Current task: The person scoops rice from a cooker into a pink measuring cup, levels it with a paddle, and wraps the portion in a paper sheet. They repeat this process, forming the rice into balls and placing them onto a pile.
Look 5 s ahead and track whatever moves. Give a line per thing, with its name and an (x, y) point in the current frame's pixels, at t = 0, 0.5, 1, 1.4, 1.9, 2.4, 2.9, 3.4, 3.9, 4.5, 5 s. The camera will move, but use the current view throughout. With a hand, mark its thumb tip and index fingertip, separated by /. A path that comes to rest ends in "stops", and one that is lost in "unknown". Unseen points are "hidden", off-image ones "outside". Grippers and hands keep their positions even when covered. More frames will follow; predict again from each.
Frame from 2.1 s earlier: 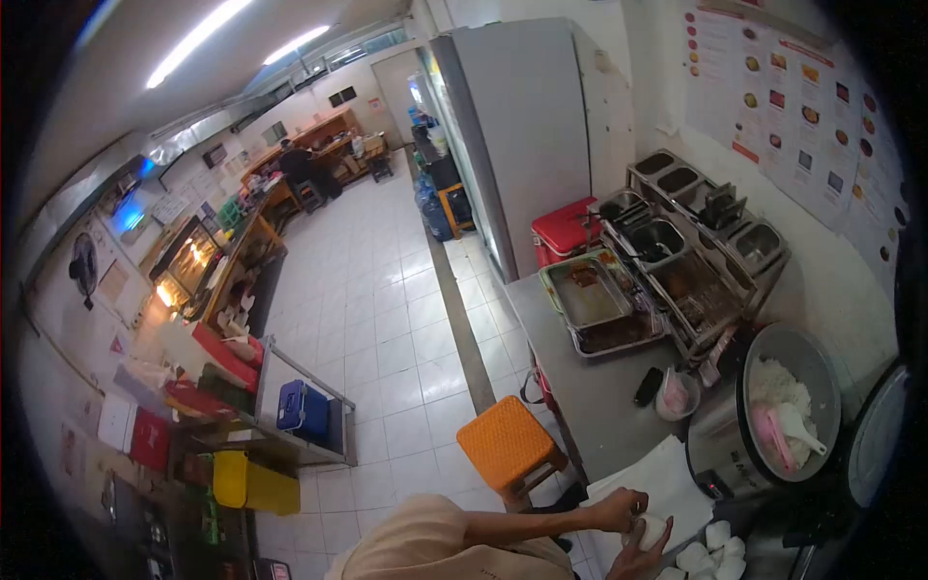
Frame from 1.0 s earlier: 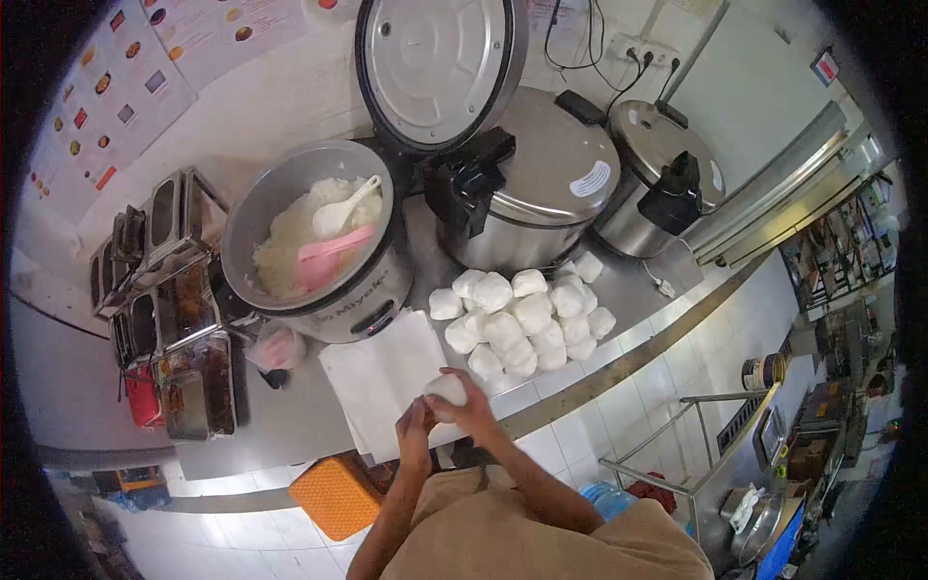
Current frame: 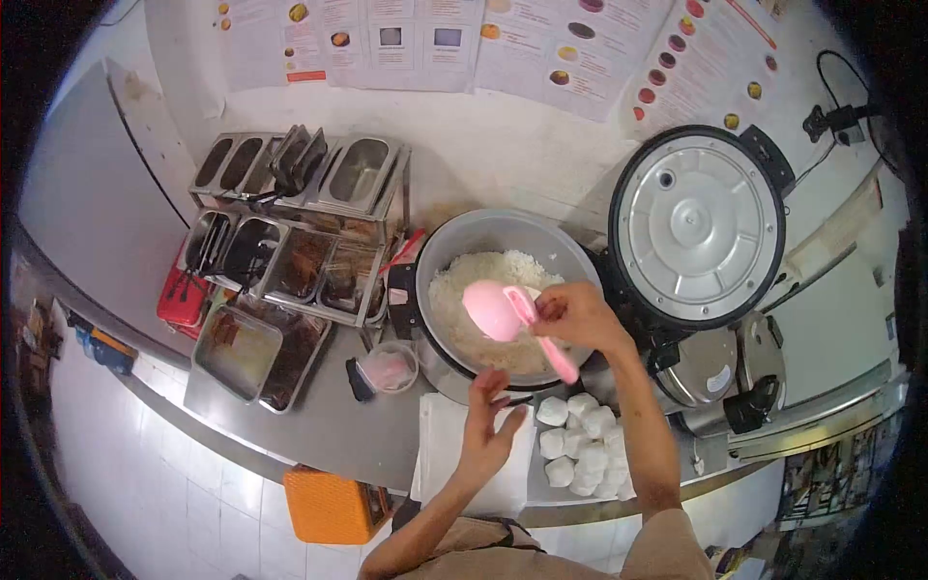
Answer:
pink measuring cup: (500, 313) (399, 395) (413, 350) (406, 356) (394, 354) (395, 349) (401, 350) (391, 352) (405, 353) (412, 355) (434, 334)
white rice paddle: (537, 300) (527, 297) (515, 261) (480, 292) (466, 314) (489, 310) (462, 330) (469, 299) (462, 331) (469, 339) (506, 280)
left hand: (512, 398)/(501, 373) (432, 425)/(435, 414) (453, 357)/(443, 358) (453, 362)/(433, 348) (455, 363)/(426, 345) (454, 360)/(431, 348) (453, 364)/(430, 347) (420, 374)/(424, 371) (458, 373)/(443, 372) (459, 373)/(443, 374) (425, 372)/(436, 373)
right hand: (533, 336)/(533, 320) (554, 304)/(548, 295) (534, 271)/(529, 262) (509, 303)/(496, 289) (497, 329)/(478, 314) (521, 325)/(516, 320) (478, 325)/(474, 330) (498, 328)/(480, 311) (492, 342)/(484, 331) (481, 326)/(473, 327) (536, 280)/(521, 273)

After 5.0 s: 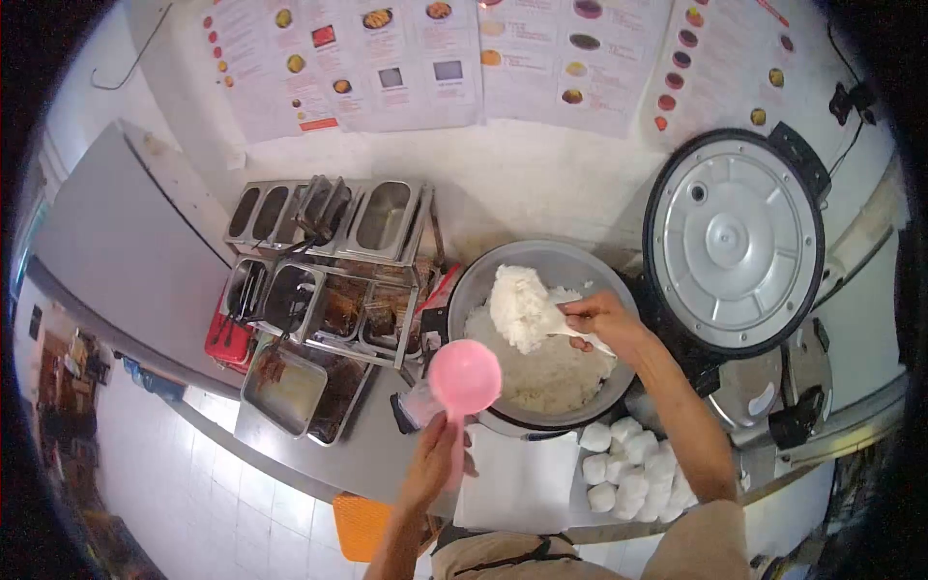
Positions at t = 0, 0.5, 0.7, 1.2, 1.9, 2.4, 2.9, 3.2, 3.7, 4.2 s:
pink measuring cup: (464, 381) (528, 337) (523, 340) (524, 340) (505, 324) (518, 393) (524, 489) (526, 485) (548, 470) (518, 360)
white rice paddle: (538, 319) (561, 303) (541, 327) (537, 319) (559, 336) (560, 328) stops
left hand: (454, 421)/(466, 420) (547, 376)/(545, 382) (543, 381)/(538, 385) (551, 379)/(546, 383) (547, 368)/(547, 370) (546, 462)/(556, 455) (481, 529)/(469, 525) (471, 521)/(459, 517) (467, 519)/(463, 519) (471, 517)/(476, 511)
right hand: (565, 323)/(550, 315) (600, 366)/(592, 326) (586, 398)/(571, 361) (591, 384)/(579, 348) (594, 404)/(596, 362) (599, 409)/(596, 382) (527, 494)/(539, 482) (518, 496)/(528, 484) (539, 500)/(557, 486) (545, 499)/(555, 487)

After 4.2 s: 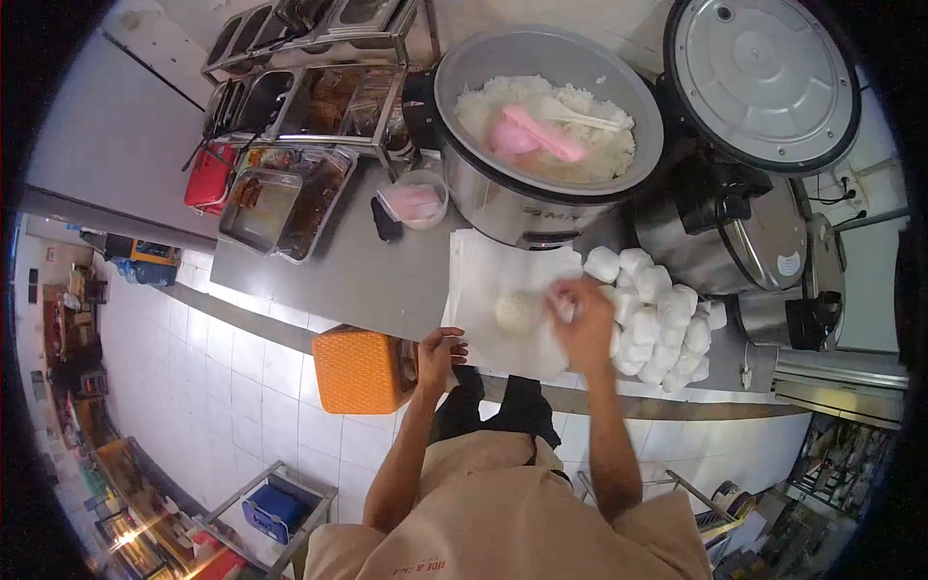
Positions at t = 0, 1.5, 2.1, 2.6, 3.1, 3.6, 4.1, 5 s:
white paper wrapper: (510, 307) (513, 331) (511, 329) (514, 326) (510, 325) (511, 324) (512, 324) (510, 333)
molded rice portion: (518, 312) (513, 326) (516, 328) (518, 325) (516, 325) (516, 324) (517, 325) (525, 335)
left hand: (453, 340)/(460, 333) (465, 337)/(464, 335) (516, 384)/(523, 350) (512, 384)/(523, 349) (511, 386)/(523, 348) (512, 386)/(524, 349) (513, 386)/(523, 350) (456, 319)/(454, 320)
right hand: (545, 304)/(557, 289) (559, 349)/(560, 349) (561, 322)/(564, 319) (542, 289)/(543, 280) (531, 282)/(533, 274) (532, 291)/(538, 287) (530, 291)/(537, 280) (524, 366)/(518, 354)

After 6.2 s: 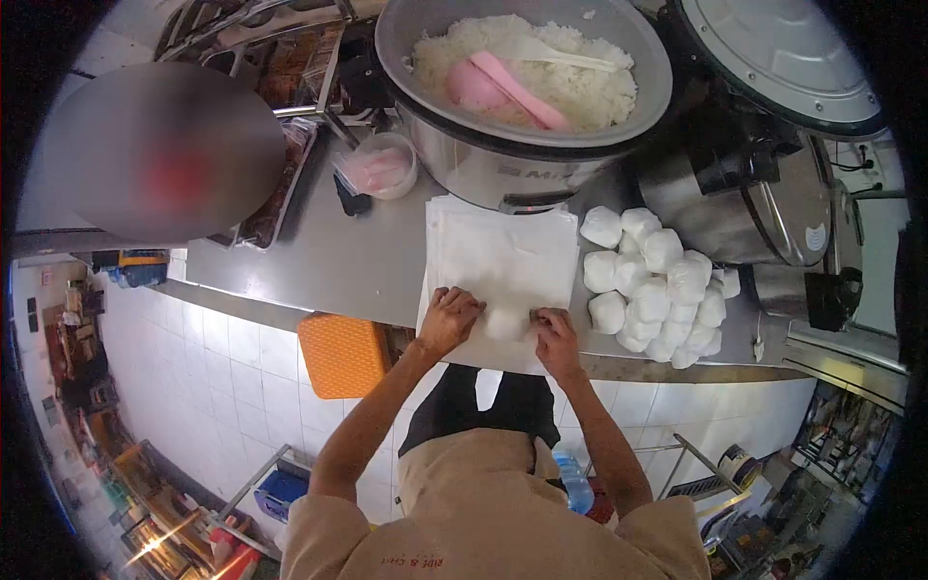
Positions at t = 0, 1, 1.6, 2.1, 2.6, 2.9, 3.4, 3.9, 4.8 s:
pink measuring cup: (489, 86) (489, 86) (489, 86) (489, 86) (489, 86) (489, 86) (489, 86) (489, 86) (433, 159)
white rice paddle: (555, 54) (555, 54) (555, 54) (555, 54) (555, 54) (555, 54) (555, 54) (555, 54) (530, 35)
white paper wrapper: (503, 319) (507, 305) (505, 349) (507, 338) (536, 343) (551, 348) (689, 326) (753, 292) hidden
molded rice portion: (505, 320) (507, 305) (505, 349) (507, 338) (536, 343) (551, 348) (689, 326) (753, 292) hidden
left hand: (474, 319)/(482, 309) (485, 302)/(487, 287) (481, 351)/(489, 335) (483, 338)/(480, 326) (524, 353)/(529, 335) (529, 343)/(536, 332) (624, 352)/(623, 334) (577, 284)/(578, 275) (486, 175)/(494, 145)
right hand: (539, 334)/(534, 319) (536, 291)/(530, 280) (517, 344)/(521, 324) (520, 339)/(528, 312) (531, 341)/(550, 315) (541, 350)/(578, 324) (690, 324)/(702, 307) (753, 284)/(763, 270) (543, 16)/outside

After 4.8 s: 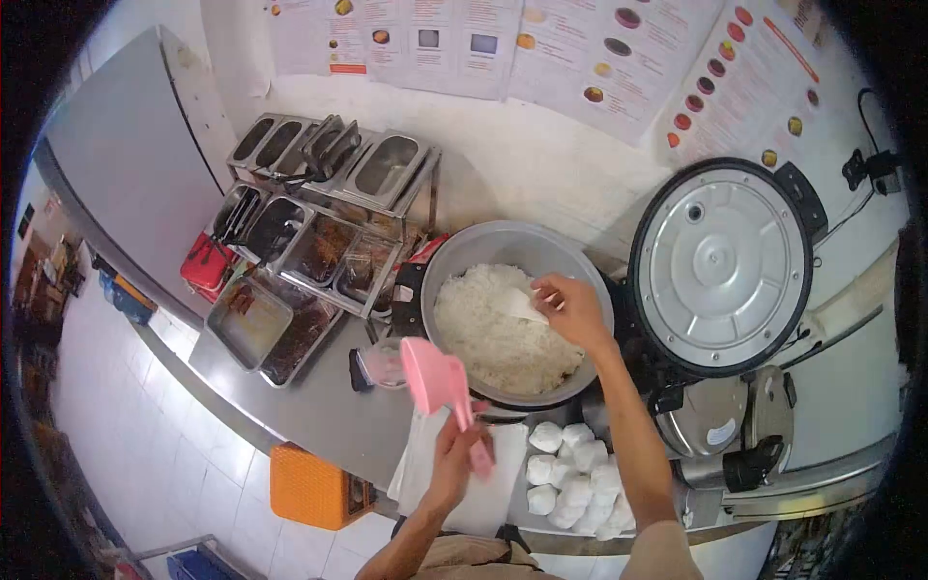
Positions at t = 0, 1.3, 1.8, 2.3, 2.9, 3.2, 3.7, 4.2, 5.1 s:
pink measuring cup: (435, 380) (424, 347) (409, 348) (410, 348) (409, 350) (410, 353) (384, 356) (516, 323) (525, 312)
white rice paddle: (522, 304) (471, 327) (467, 298) (460, 351) (509, 347) (475, 360) (498, 319) (532, 299) (557, 300)
molded rice portion: hidden hidden hidden hidden hidden hidden (478, 303) (519, 296) (530, 303)
left hand: (476, 428)/(483, 407) (456, 375)/(441, 365) (455, 377)/(435, 361) (456, 381)/(434, 365) (456, 382)/(436, 363) (454, 383)/(432, 366) (403, 390)/(409, 391) (522, 358)/(518, 350) (524, 357)/(517, 347)
right hand: (532, 314)/(534, 293) (492, 319)/(489, 312) (487, 289)/(479, 284) (492, 351)/(479, 344) (530, 348)/(528, 349) (485, 347)/(488, 353) (515, 314)/(509, 320) (563, 351)/(558, 319) (598, 351)/(585, 316)

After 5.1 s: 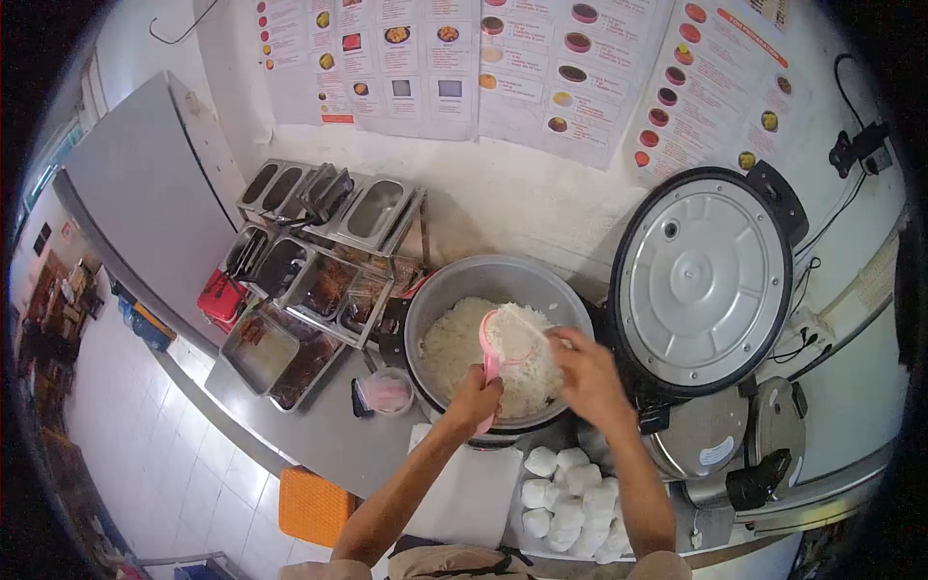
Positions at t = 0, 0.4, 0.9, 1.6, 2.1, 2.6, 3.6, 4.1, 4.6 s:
pink measuring cup: (502, 341) (499, 338) (500, 337) (478, 479) (450, 498) (461, 384) (491, 415) stops
white rice paddle: (534, 328) (523, 314) (523, 323) (530, 356) stops
molded rice portion: (509, 332) (503, 332) (498, 331) (481, 477) (470, 487) (461, 495) stops
left hand: (499, 382)/(495, 374) (501, 380)/(498, 375) (503, 383)/(496, 371) (477, 514)/(483, 517) (411, 526)/(397, 521) (403, 521)/(398, 519) (406, 515)/(408, 510) stops
right hand: (563, 375)/(547, 342) (550, 367)/(544, 326) (559, 379)/(543, 340) (517, 507)/(484, 485) (453, 507)/(468, 495) (491, 381)/(504, 355) outside outside/(496, 561) outside

